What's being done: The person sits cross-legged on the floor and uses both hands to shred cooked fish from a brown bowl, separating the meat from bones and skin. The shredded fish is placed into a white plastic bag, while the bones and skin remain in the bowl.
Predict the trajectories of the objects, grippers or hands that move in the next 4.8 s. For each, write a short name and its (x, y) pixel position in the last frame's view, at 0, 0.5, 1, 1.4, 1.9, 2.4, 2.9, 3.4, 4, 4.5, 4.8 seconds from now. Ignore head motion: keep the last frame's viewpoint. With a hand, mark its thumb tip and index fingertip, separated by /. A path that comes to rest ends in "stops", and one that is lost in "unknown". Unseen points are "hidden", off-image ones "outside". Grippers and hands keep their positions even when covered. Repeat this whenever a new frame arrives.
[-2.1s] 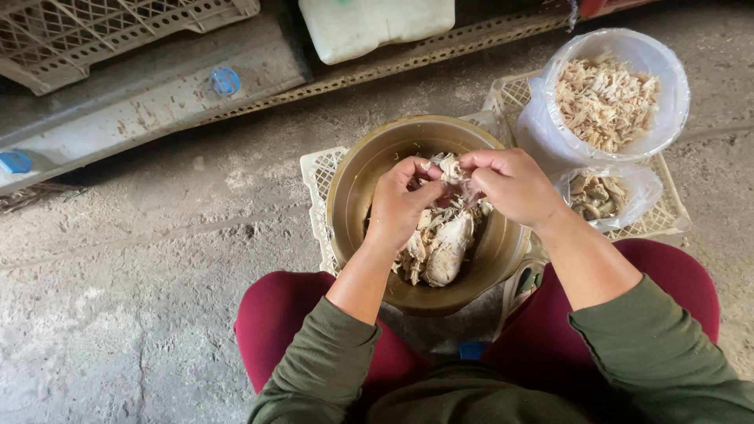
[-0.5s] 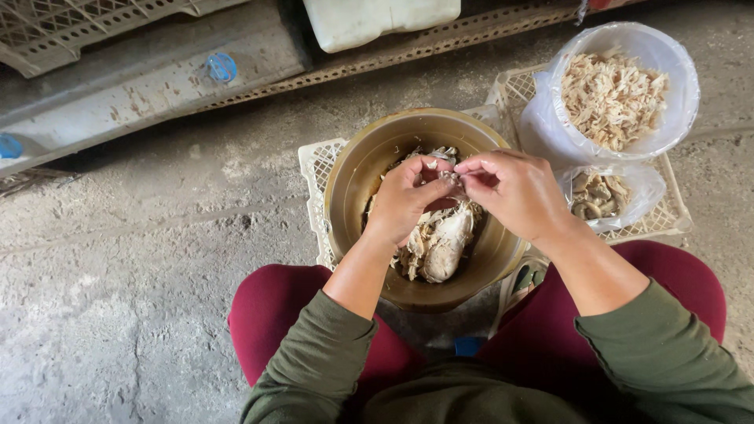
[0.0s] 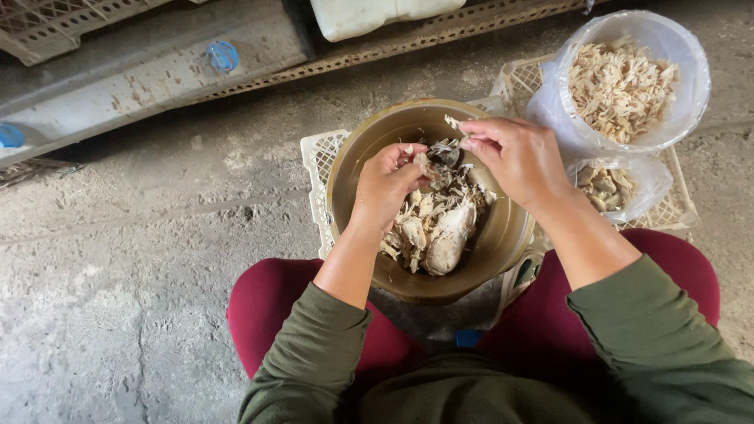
small fish scrap: (424, 166) (436, 165) (444, 166) (444, 166) (452, 169) (445, 164) hidden hidden hidden hidden hidden
left hand: (421, 164)/(426, 148) (434, 171)/(434, 156) (443, 173)/(443, 164) (440, 172)/(437, 158) (453, 180)/(449, 170) (448, 176)/(445, 163) (418, 197)/(412, 175) (406, 202)/(414, 189) (404, 205)/(404, 191) (421, 229)/(418, 198) (439, 240)/(429, 199)
right hand: (466, 141)/(462, 127) (447, 178)/(441, 149) (460, 171)/(457, 158) (459, 172)/(450, 156) (462, 172)/(458, 164) (458, 172)/(454, 163) (614, 79)/(623, 54) (455, 184)/(447, 180) (450, 184)/(430, 183) (477, 199)/(438, 183) (457, 200)/(449, 194)

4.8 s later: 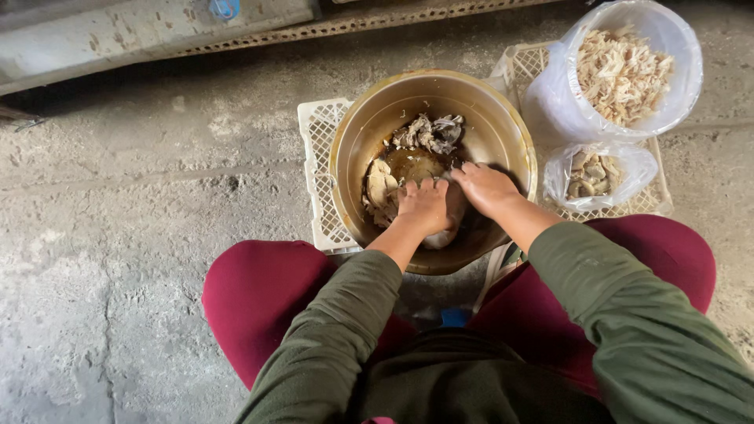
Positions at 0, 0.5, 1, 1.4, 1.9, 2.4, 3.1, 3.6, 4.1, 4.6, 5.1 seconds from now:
large pale fish chunk: (449, 220) (449, 220) (449, 220) (449, 220) (449, 220) (449, 220) (449, 220) (449, 220) (450, 203) (419, 204) (388, 180)
handful of fish flakes: hidden (471, 162) (463, 164) (471, 152) (486, 152) (479, 159) (500, 115) hidden hidden hidden hidden
strip of white fish meat: hidden hidden hidden hidden hidden hidden hidden hidden hidden (445, 178) (455, 159)
left hand: (449, 223)/(441, 182) (451, 217)/(450, 194) (452, 142)/(472, 147) (455, 137)/(480, 137) (449, 137)/(480, 135) (451, 132)/(481, 138) (484, 85)/(511, 95) (556, 60)/(565, 76) (446, 234)/(428, 195) (440, 208)/(425, 184) (404, 193)/(379, 180)
right hand: (468, 185)/(460, 178) (480, 172)/(478, 158) (493, 167)/(481, 146) (490, 172)/(482, 144) (510, 145)/(501, 133) (518, 158)/(500, 143) (503, 221)/(497, 219) (498, 214)/(481, 207) (468, 179)/(445, 170) (459, 159)/(451, 167) (461, 169)/(457, 152)

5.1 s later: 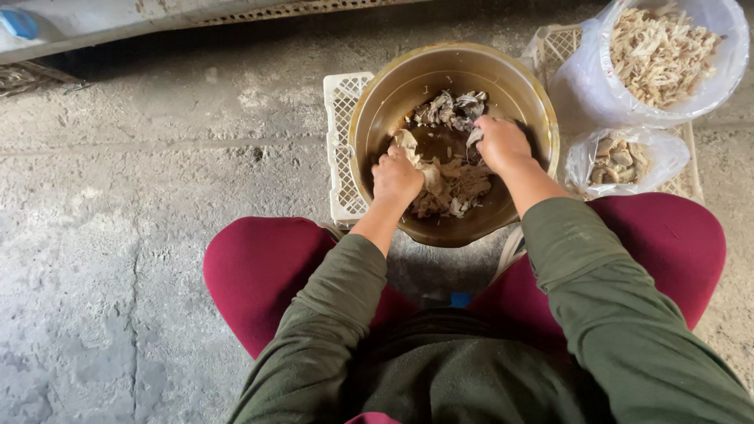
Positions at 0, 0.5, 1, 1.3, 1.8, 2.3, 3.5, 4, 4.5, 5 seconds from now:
large pale fish chunk: (404, 151) hidden hidden hidden hidden hidden hidden hidden hidden (430, 159)
strip of white fish meat: (475, 137) (455, 131) (487, 121) (510, 111) (513, 124) (511, 118) (519, 133) (530, 129) (529, 126) (540, 125)
left hand: (419, 167)/(395, 153) (455, 134)/(450, 125) (489, 127)/(488, 114) (495, 113)/(498, 98) (505, 134)/(505, 104) (505, 126)/(506, 118) (515, 138)/(517, 123) (523, 135)/(529, 130) (510, 123)/(515, 113) (537, 148)/(554, 106)
right hand: (481, 147)/(478, 129) (463, 141)/(461, 128) (509, 137)/(506, 120) (535, 109)/(526, 103) (527, 124)/(522, 110) (520, 138)/(521, 115) (532, 144)/(526, 118) (552, 129)/(543, 117) (533, 144)/(527, 109) (555, 130)/(549, 114)

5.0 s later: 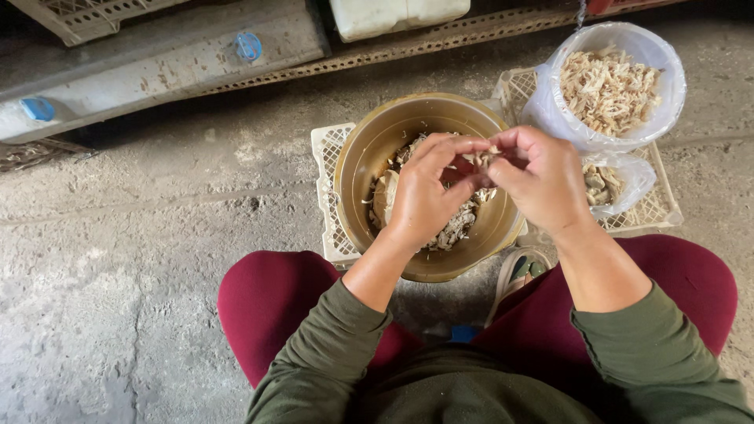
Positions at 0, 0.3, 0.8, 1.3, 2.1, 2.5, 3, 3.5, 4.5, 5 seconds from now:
strip of white fish meat: (481, 159) (478, 158) (475, 157) (467, 157) (453, 167) (422, 166) (415, 166) (445, 153) (463, 157) (472, 159)
left hand: (479, 179)/(483, 143) (471, 171)/(475, 140) (468, 162)/(467, 147) (457, 153)/(461, 146) (450, 163)/(444, 157) (427, 160)/(423, 157) (397, 145)/(415, 145) (439, 160)/(452, 140) (450, 160)/(451, 153) (461, 168)/(468, 152)
right hand: (497, 162)/(490, 149) (489, 154)/(481, 147) (492, 153)/(482, 147) (487, 161)/(480, 154) (475, 159)/(477, 152) (469, 143)/(476, 142) (441, 154)/(431, 145) (464, 152)/(457, 139) (480, 153)/(474, 147) (480, 163)/(479, 152)

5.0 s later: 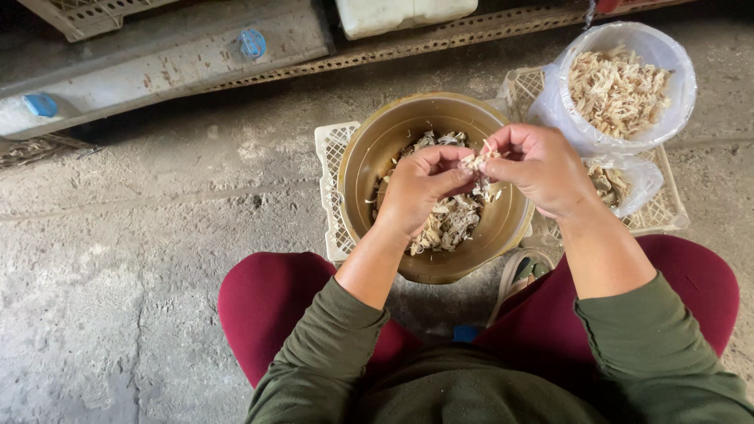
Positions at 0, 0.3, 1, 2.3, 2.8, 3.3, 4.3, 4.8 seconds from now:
strip of white fish meat: (477, 160) (476, 161) (481, 170) (472, 169) (542, 147) hidden hidden hidden
left hand: (465, 169)/(473, 153) (469, 171)/(469, 160) (463, 170)/(467, 162) (444, 168)/(460, 156) (458, 161)/(452, 157) (428, 181)/(426, 176) (394, 207)/(392, 194) (397, 206)/(395, 191)
right hand: (485, 165)/(484, 154) (481, 160)/(478, 158) (485, 167)/(476, 160) (484, 155)/(469, 160) (533, 139)/(527, 137) (598, 63)/(605, 71) (456, 197)/(450, 190) (414, 183)/(408, 182)

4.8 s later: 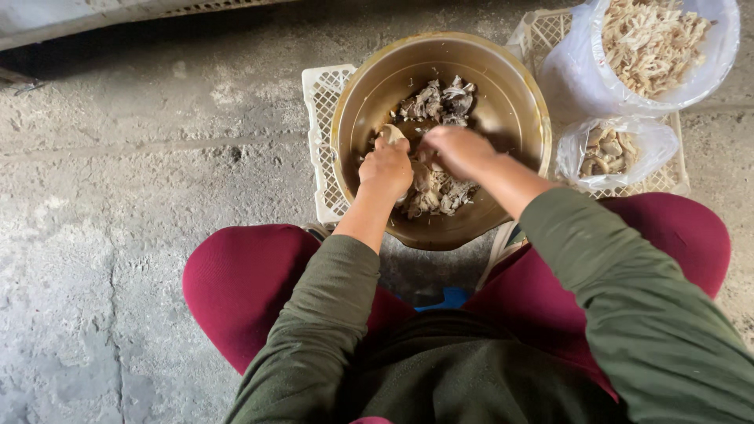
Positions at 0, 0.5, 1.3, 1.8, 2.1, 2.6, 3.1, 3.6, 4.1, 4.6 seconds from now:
clump of stringy fish meat: (438, 188) (433, 182) (455, 164) (464, 154) (472, 163) (475, 163) (478, 151) (478, 151) (478, 145) (483, 146)
left hand: (403, 165)/(400, 148) (413, 180)/(388, 138) (447, 136)/(458, 143) (454, 133)/(471, 131) (467, 147)/(473, 140) (470, 150)/(478, 141) (471, 146)/(476, 132) (468, 145)/(474, 136) (487, 156)/(481, 139) (484, 147)/(487, 137)
right hand: (423, 140)/(416, 137) (452, 207)/(451, 166) (466, 151)/(454, 154) (490, 162)/(481, 138) (492, 173)/(484, 147) (503, 167)/(492, 151) (501, 145)/(496, 139) (494, 153)/(490, 141) (497, 151)/(494, 139) (503, 143)/(496, 134)

